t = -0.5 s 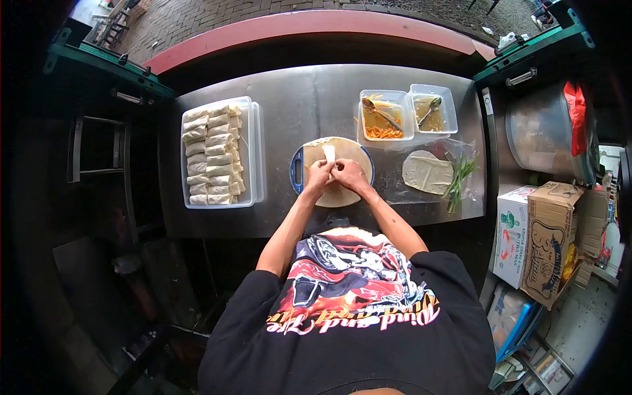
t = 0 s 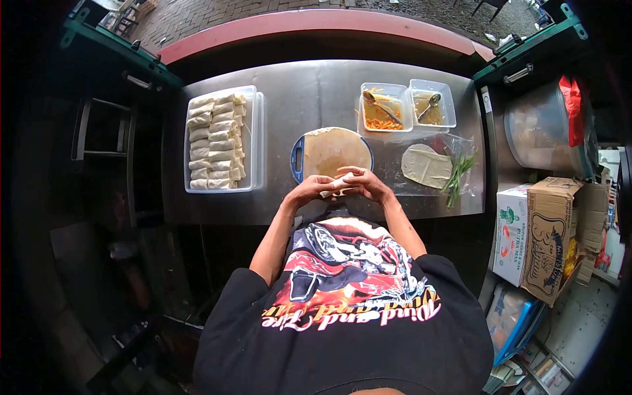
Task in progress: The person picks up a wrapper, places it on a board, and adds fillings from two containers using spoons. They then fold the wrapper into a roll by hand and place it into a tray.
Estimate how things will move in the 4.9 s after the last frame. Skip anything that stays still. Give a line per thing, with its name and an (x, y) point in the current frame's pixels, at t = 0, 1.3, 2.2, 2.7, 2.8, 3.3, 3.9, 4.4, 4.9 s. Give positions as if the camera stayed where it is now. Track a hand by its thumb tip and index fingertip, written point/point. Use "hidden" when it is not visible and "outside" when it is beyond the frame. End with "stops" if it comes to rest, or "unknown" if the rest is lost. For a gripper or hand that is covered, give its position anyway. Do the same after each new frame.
rolled spring roll: (340, 182) (360, 207) (368, 212) (362, 212) (358, 214) (310, 245) (268, 278) (241, 251) (213, 216)
left hand: (335, 184)/(339, 186) (352, 214)/(350, 205) (351, 210)/(356, 205) (351, 219)/(351, 209) (346, 220)/(347, 212) (302, 253)/(300, 245) (264, 285)/(260, 280) (235, 260)/(233, 253) (204, 221)/(205, 214)
right hand: (346, 176)/(340, 168) (373, 207)/(368, 202) (384, 214)/(378, 207) (377, 216)/(370, 208) (373, 218)/(366, 210) (323, 244)/(317, 236) (274, 276)/(271, 271) (248, 247)/(244, 241) (219, 211)/(217, 207)

